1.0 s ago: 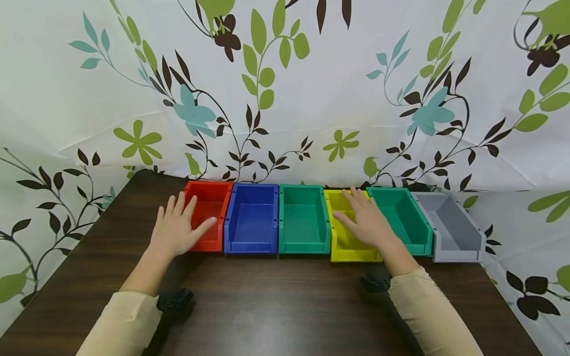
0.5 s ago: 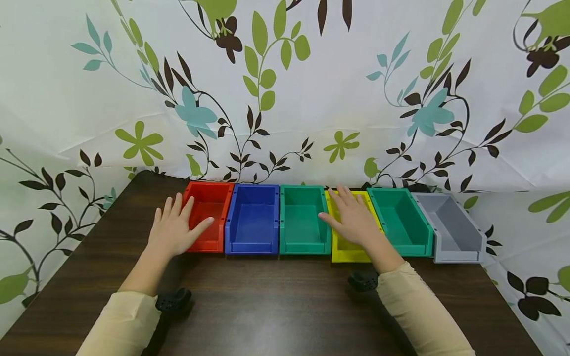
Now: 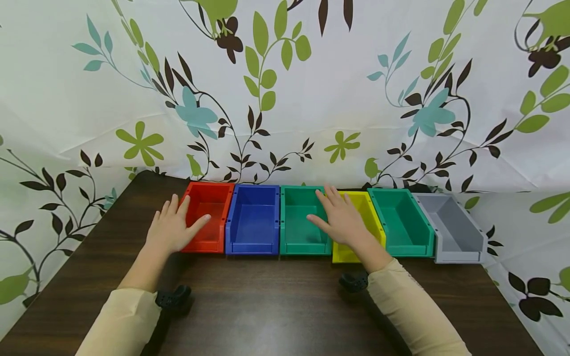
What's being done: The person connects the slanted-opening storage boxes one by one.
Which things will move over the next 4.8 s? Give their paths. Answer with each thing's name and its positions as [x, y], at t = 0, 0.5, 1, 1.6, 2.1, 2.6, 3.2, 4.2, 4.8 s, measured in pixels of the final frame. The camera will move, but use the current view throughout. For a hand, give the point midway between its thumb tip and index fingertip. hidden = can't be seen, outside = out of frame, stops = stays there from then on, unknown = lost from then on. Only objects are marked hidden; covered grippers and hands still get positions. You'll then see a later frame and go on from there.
blue storage box: [254, 220] [254, 220] [254, 220] [247, 219] [247, 218] [248, 213] [249, 208] stops
left hand: [191, 207] [180, 201] [174, 200] [168, 200] [168, 199] [164, 200] [164, 200] [167, 200] [168, 200]
right hand: [311, 205] [294, 201] [276, 195] [267, 200] [266, 207] [268, 203] [272, 197] [267, 191] [255, 182]

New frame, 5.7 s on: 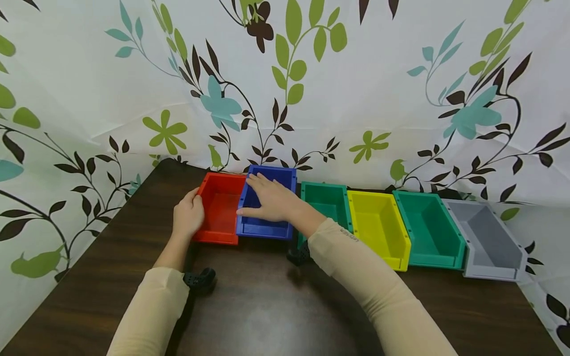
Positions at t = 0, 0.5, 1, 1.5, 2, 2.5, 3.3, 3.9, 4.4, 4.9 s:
blue storage box: [268, 203] [267, 209] [268, 209] [268, 210] [268, 210] [268, 211] [268, 213] stops

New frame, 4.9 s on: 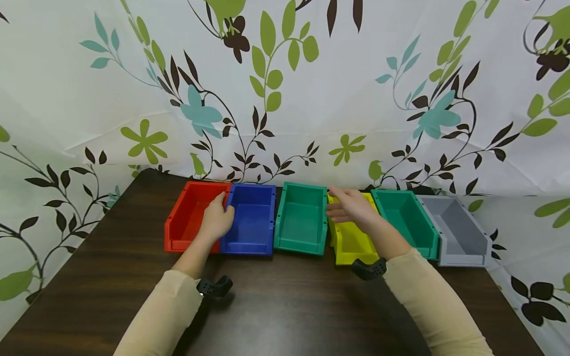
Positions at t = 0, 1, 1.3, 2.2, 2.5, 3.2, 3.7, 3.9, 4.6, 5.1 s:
right hand: [330, 191] [320, 204] [322, 204] [322, 200] [318, 194] [310, 188] [275, 206] [269, 213] [267, 218] [267, 220]

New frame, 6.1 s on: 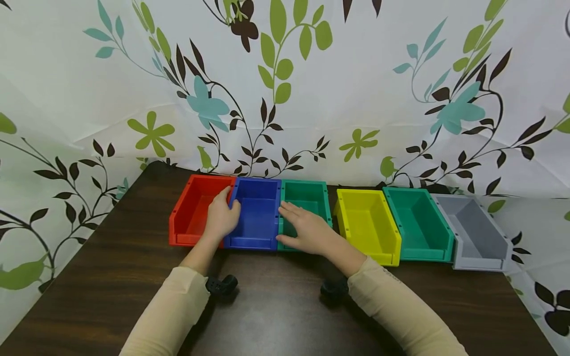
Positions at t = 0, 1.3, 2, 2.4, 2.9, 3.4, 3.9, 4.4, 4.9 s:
red storage box: [200, 210] [200, 211] [199, 212] [193, 212] [185, 212] stops
blue storage box: [254, 214] [255, 214] [254, 216] [247, 216] [242, 217] stops
green storage box: [305, 216] [304, 217] [305, 218] [299, 218] [292, 219] [292, 219] [292, 219] [293, 218] hidden
yellow storage box: [368, 226] [368, 226] [369, 228] [365, 228] [345, 225] [345, 225] [348, 219] [350, 213] [349, 212]
left hand: [227, 193] [227, 195] [224, 200] [218, 199] [219, 196] [261, 205] stops
right hand: [274, 225] [323, 217] [380, 204] [382, 202] [368, 205] [363, 214] [368, 209] [372, 204] [369, 203]

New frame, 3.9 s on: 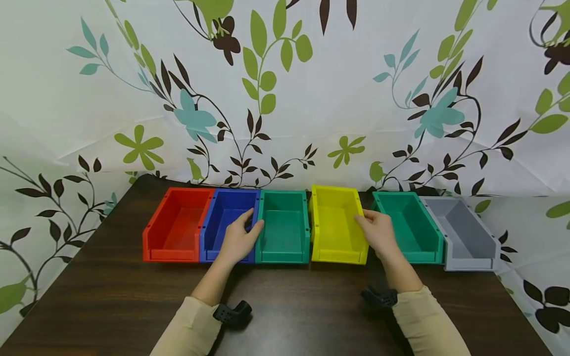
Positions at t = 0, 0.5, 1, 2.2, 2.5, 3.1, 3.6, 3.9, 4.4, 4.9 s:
right hand: [358, 213] [362, 209] [359, 207] [357, 203] [353, 201] [310, 206] [308, 205] [308, 207] [307, 208] [306, 211]

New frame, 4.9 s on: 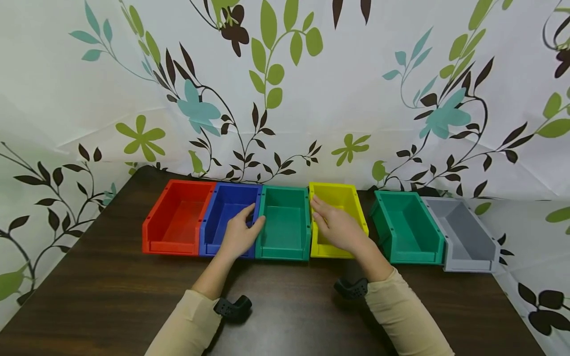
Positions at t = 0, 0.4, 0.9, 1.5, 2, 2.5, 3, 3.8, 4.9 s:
red storage box: [179, 218] [179, 218] [179, 218] [179, 218] [169, 219] [158, 220] [142, 221] [127, 220] [129, 219]
blue storage box: [230, 220] [230, 220] [230, 220] [230, 220] [220, 220] [208, 220] [195, 221] [181, 219] [183, 219]
green storage box: [284, 222] [284, 222] [284, 222] [284, 223] [274, 222] [262, 222] [249, 221] [235, 220] [233, 219]
yellow storage box: [338, 220] [337, 222] [335, 224] [335, 226] [326, 223] [314, 222] [301, 221] [288, 220] [288, 221]
green storage box: [408, 227] [408, 227] [408, 227] [408, 227] [408, 227] [408, 227] [407, 227] [389, 223] [348, 220]
gray storage box: [460, 234] [460, 234] [460, 234] [460, 234] [460, 234] [460, 234] [460, 234] [452, 230] [437, 226]
left hand: [256, 211] [256, 211] [256, 211] [255, 212] [245, 211] [232, 210] [219, 210] [203, 207] [259, 209]
right hand: [309, 209] [308, 211] [307, 215] [316, 213] [357, 202] [392, 198] [417, 206] [396, 206] [370, 209]

